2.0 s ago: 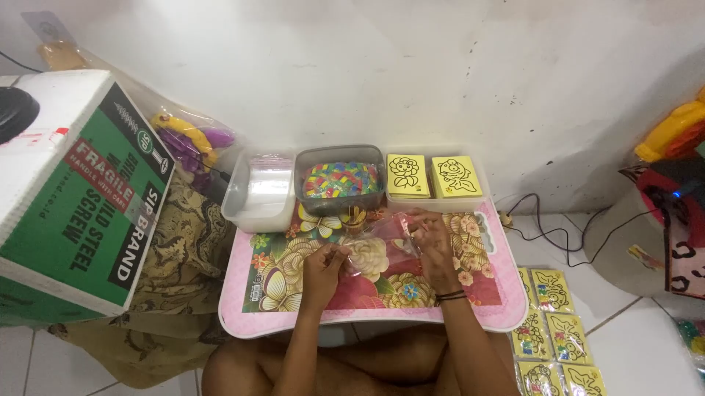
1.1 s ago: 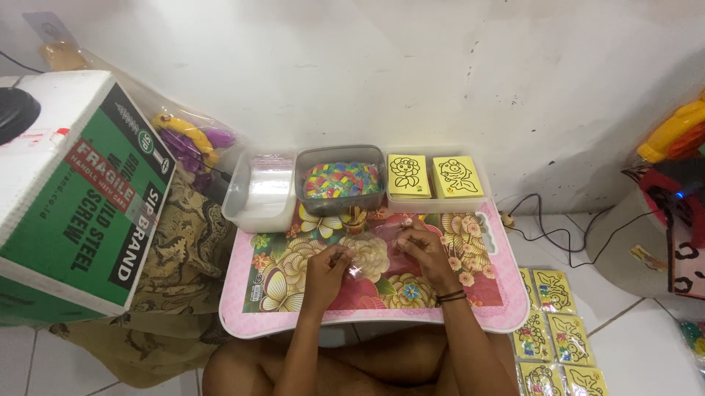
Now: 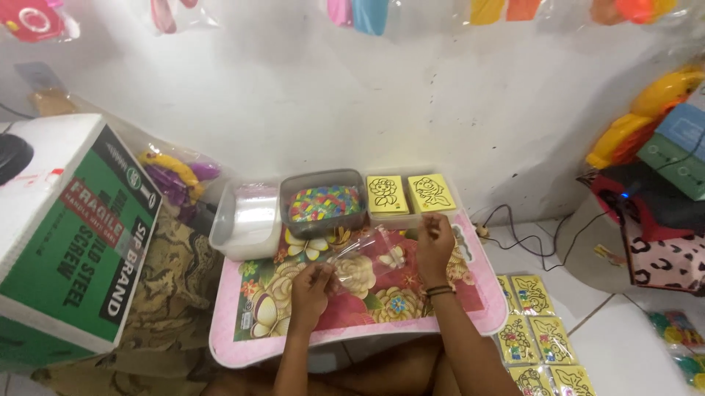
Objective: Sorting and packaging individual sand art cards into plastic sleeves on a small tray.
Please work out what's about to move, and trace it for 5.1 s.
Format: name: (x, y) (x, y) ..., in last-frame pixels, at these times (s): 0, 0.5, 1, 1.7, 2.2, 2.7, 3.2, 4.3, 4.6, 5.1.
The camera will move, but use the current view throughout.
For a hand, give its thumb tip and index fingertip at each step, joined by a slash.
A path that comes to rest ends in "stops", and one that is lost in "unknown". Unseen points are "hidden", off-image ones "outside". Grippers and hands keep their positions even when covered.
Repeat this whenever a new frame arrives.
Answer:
yellow flower sand art card: (386, 194) (386, 194) (386, 194) (386, 194) (386, 194) (386, 194) (386, 194) (391, 171) (421, 210) (403, 233)
right hand: (421, 219)/(421, 218) (421, 207)/(427, 198) (418, 201)/(422, 198) (396, 209)/(407, 210) (394, 209)/(405, 210) (423, 207)/(428, 203) (389, 207)/(411, 208) (409, 178)/(414, 174) (439, 220)/(441, 213) (420, 252)/(420, 241)

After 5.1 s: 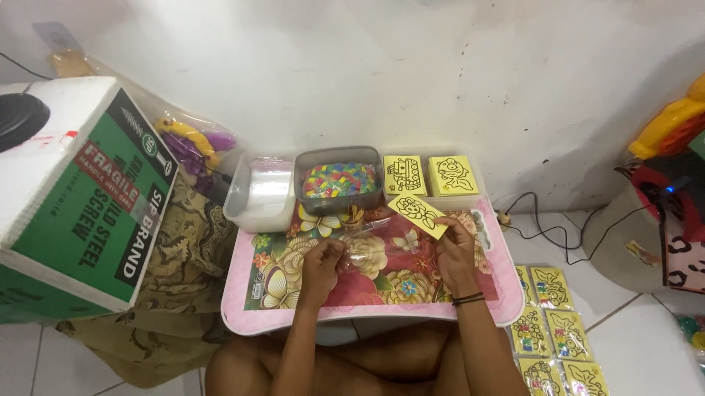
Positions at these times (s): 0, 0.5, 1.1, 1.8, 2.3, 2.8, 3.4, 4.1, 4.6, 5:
yellow flower sand art card: (419, 213) (446, 208) (424, 224) (420, 230) (411, 242) (407, 240) (397, 238) (396, 241) (389, 241) (379, 250)
left hand: (340, 242)/(349, 249) (339, 242)/(348, 250) (340, 244)/(348, 249) (344, 245)/(349, 248) (354, 255)/(355, 249) (331, 244)/(343, 238) (326, 238)/(342, 238) (359, 255)/(354, 246) (358, 260)/(356, 256) (358, 263)/(352, 272)
right hand: (435, 233)/(436, 222) (459, 217)/(462, 214) (441, 220)/(442, 221) (436, 224)/(437, 221) (421, 245)/(426, 232) (419, 246)/(422, 245) (441, 256)/(408, 233) (410, 240)/(424, 220) (411, 240)/(415, 233) (406, 245)/(408, 235)

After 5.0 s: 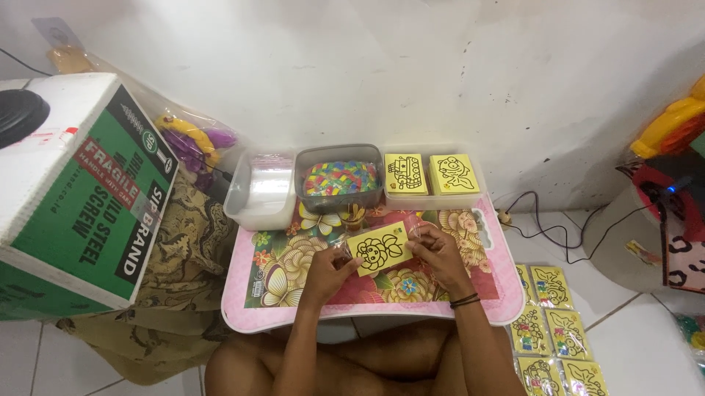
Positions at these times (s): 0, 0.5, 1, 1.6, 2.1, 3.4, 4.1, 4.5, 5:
yellow flower sand art card: (380, 249) (372, 250) (362, 256) (361, 249) (364, 257) (371, 260) (434, 234) (445, 209) (430, 217)
left hand: (359, 261)/(352, 270) (359, 259)/(354, 259) (359, 261)/(353, 259) (360, 252)/(350, 237) (359, 258)/(355, 246) (366, 266)/(360, 256) (355, 254)/(355, 250) (353, 251)/(353, 249) (351, 249)/(352, 248)
right hand: (407, 243)/(410, 234) (407, 246)/(401, 243) (400, 255)/(392, 249) (409, 246)/(404, 248) (404, 251)/(397, 247) (399, 255)/(399, 254) (455, 224)/(470, 211) (460, 224)/(466, 217) (430, 228)/(460, 204)

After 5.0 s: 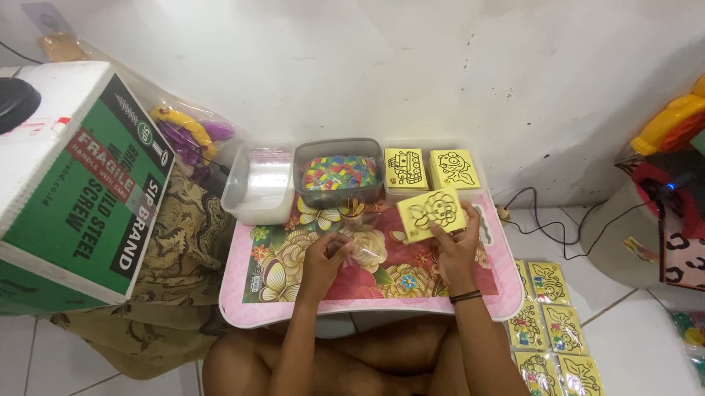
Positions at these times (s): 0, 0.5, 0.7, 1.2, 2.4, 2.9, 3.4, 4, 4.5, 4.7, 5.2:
clear plastic sleeve: (369, 241) (369, 236) (369, 234) (370, 231) (378, 243) (379, 242) (377, 242) (384, 247) (378, 268) stops
yellow flower sand art card: (431, 213) (433, 215) (429, 217) (419, 225) (389, 239) (379, 242) (362, 245) (361, 249) (359, 262) stops
left hand: (351, 245)/(352, 245) (346, 242)/(347, 241) (347, 242)/(345, 240) (347, 240)/(345, 238) (362, 258)/(358, 249) (361, 255)/(357, 247) (359, 255)/(352, 249) (353, 254)/(349, 248) (351, 260)/(348, 255) stops
right hand: (431, 224)/(460, 200) (446, 222)/(464, 219) (443, 224)/(460, 221) (433, 228)/(450, 220) (415, 235)/(419, 230) (409, 240)/(404, 231) (395, 255)/(384, 238) (440, 219)/(428, 221) (377, 196)/(353, 213) (367, 202)/(348, 205) (369, 209)/(353, 207)

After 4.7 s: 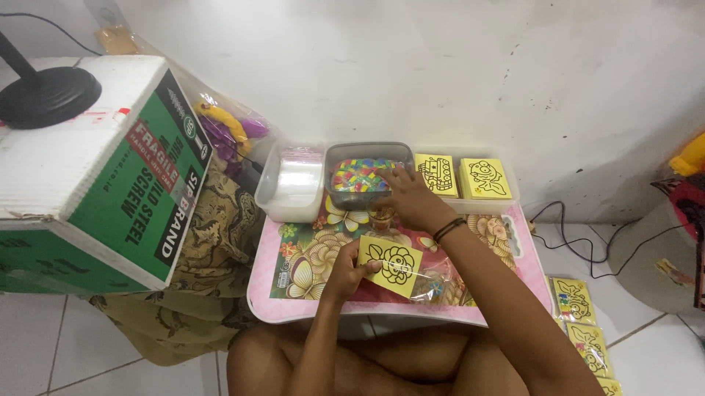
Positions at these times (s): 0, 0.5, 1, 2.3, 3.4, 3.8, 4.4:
clear plastic sleeve: (407, 271) (408, 268) (408, 268) (404, 266) (400, 246) (398, 241) (404, 246)
yellow flower sand art card: (389, 264) (389, 262) (388, 263) (388, 262) (385, 248) (383, 243) (389, 249)
small wooden stick: hidden hidden hidden (381, 207) (439, 240) stops
left hand: (382, 263)/(378, 258) (382, 262)/(378, 256) (382, 262)/(378, 256) (383, 261)/(377, 257) (382, 250)/(376, 248) (377, 246)/(372, 246) (383, 252)/(377, 252)
right hand: (400, 206)/(381, 208) (402, 213)/(385, 210) (395, 213)/(390, 214) (389, 205)/(385, 201) (442, 251)/(443, 243) (439, 253)/(438, 241) (437, 247)/(440, 240)

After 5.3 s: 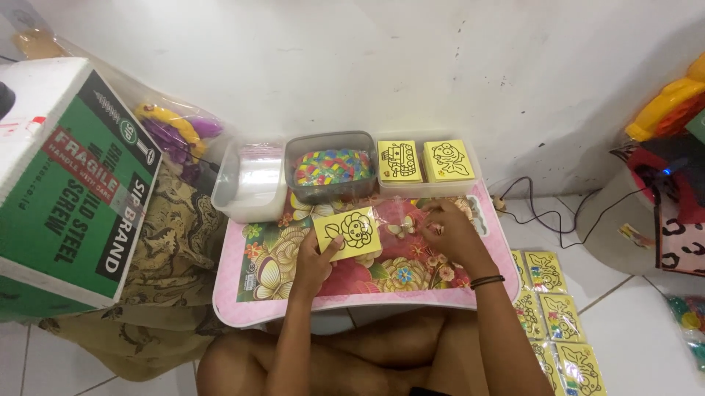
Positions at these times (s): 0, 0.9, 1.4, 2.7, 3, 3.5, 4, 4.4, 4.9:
clear plastic sleeve: (367, 229) (363, 243) (360, 243) (366, 249) (365, 246) stops
yellow flower sand art card: (347, 233) (348, 243) stops
left hand: (341, 236)/(336, 238) (344, 249)/(338, 240) (345, 248)/(338, 239) (343, 241)/(347, 248) (341, 240)/(346, 247) (340, 239)/(345, 244) (342, 240)/(344, 248) stops
right hand: (422, 232)/(422, 231) (357, 253)/(354, 242) (355, 257)/(354, 245) (364, 237)/(368, 223) (369, 233)/(372, 227) (364, 238)/(361, 232) (366, 243)/(362, 238) (395, 224)/(385, 225) (333, 174)/(321, 173)

